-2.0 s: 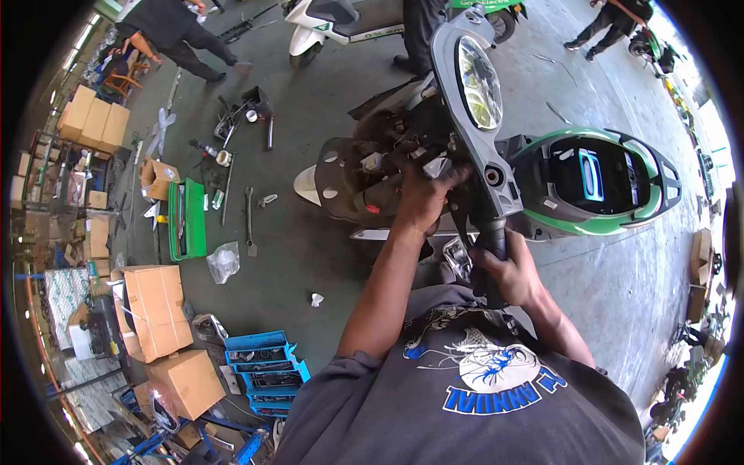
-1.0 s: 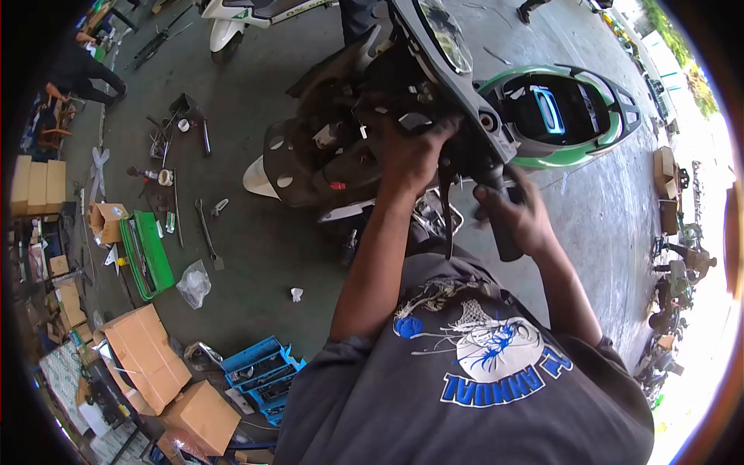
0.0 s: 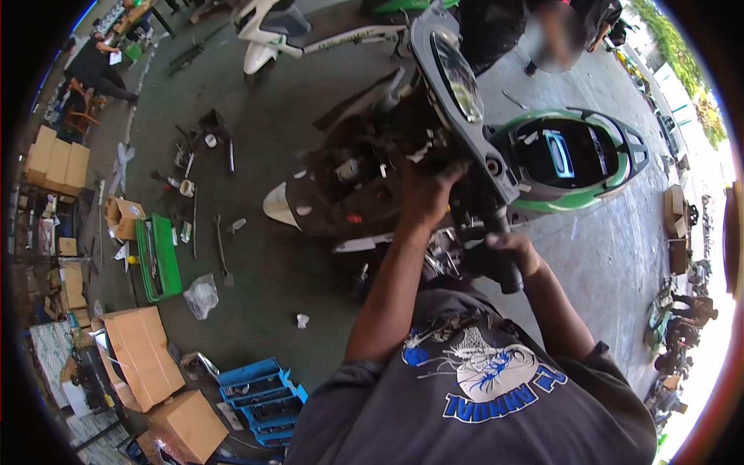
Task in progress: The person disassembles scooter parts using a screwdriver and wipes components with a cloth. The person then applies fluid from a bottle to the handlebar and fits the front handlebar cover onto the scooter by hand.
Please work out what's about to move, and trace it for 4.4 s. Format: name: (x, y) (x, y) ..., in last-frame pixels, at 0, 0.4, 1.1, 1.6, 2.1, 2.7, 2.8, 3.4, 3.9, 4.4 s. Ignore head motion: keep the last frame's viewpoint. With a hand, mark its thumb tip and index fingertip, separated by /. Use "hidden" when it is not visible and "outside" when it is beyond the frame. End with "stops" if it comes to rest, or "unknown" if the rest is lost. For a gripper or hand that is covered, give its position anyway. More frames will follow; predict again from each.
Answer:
black brake lever: (458, 248) (450, 232) (464, 256) (460, 236) (463, 245) (468, 256) (469, 258) (450, 254) hidden hidden
left hand: (468, 161)/(426, 139) (453, 162)/(424, 135) (438, 154)/(428, 133) (455, 153)/(428, 132) (478, 160)/(463, 143) (445, 151)/(439, 139) (455, 150)/(444, 133) (449, 154)/(442, 133) (469, 158)/(447, 129) (495, 162)/(466, 136)
right hand: (491, 228)/(467, 235) (482, 235)/(462, 245) (480, 250)/(495, 235) (484, 237)/(472, 235) (468, 234)/(467, 228) (462, 242)/(457, 229) (485, 246)/(493, 228) (468, 237)/(463, 226) (477, 230)/(448, 240) (491, 234)/(451, 234)

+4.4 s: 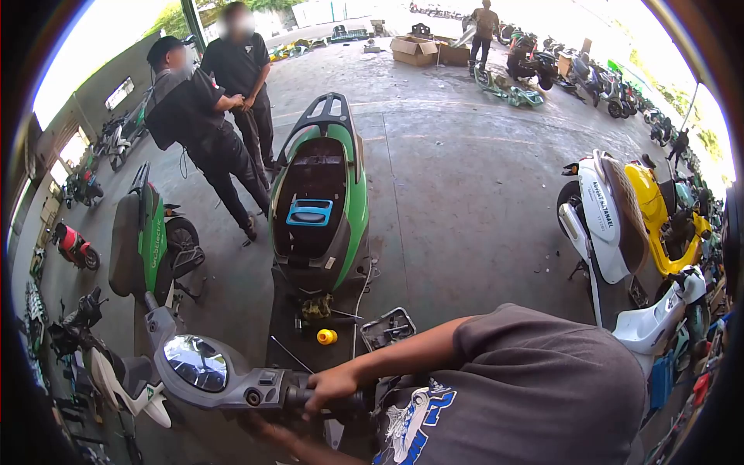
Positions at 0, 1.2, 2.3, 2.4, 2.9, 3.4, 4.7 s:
right hand: (304, 414)/(309, 422) (313, 416)/(324, 424) (320, 426)/(316, 414) (327, 413)/(321, 393) (324, 417)/(314, 402) (313, 421)/(322, 422) (316, 411)/(316, 405)

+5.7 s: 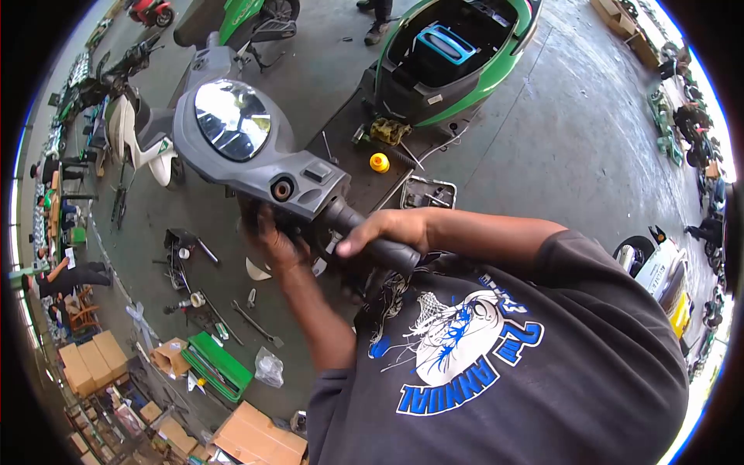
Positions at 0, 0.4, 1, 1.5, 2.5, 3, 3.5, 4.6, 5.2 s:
left hand: (259, 207)/(255, 179) (261, 207)/(258, 183) (263, 211)/(252, 182) (270, 212)/(258, 184) (264, 213)/(255, 185) (262, 212)/(267, 188) (286, 200)/(275, 197) (278, 200)/(267, 183) (270, 200)/(256, 180)
right hand: (336, 251)/(337, 272) (347, 247)/(350, 246) (335, 253)/(343, 240) (345, 249)/(359, 243) (361, 259)/(359, 226) (355, 260)/(358, 227) (365, 252)/(379, 240) (350, 258)/(348, 244) (354, 257)/(356, 245)

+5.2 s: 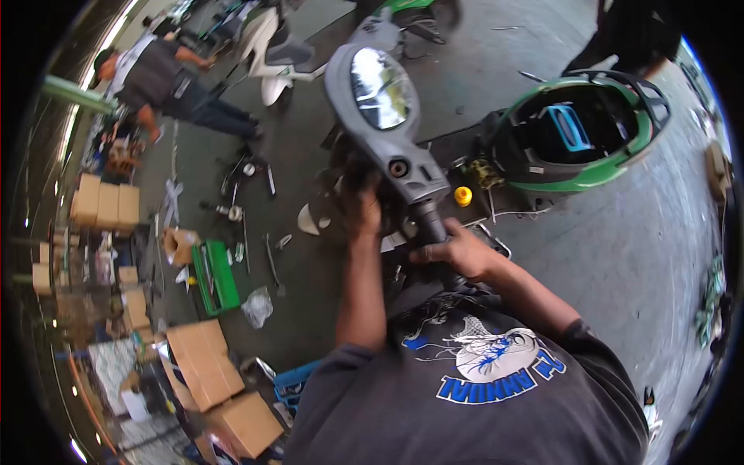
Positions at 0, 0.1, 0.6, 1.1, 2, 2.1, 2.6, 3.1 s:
black brake lever: hidden (405, 233) (392, 253) (398, 253) hidden hidden hidden (402, 251)
left hand: (377, 171)/(373, 148) (377, 169)/(373, 148) (375, 167)/(368, 149) (386, 167)/(370, 152) (422, 162)/(435, 159) (435, 160)/(448, 159) (388, 176)/(382, 155) (398, 177)/(374, 161)
right hand: (416, 253)/(419, 246) (420, 253)/(434, 237) (415, 250)/(429, 228) (423, 248)/(438, 236) (420, 240)/(431, 226) (415, 234)/(421, 224) (418, 247)/(433, 216) (419, 241)/(437, 236)

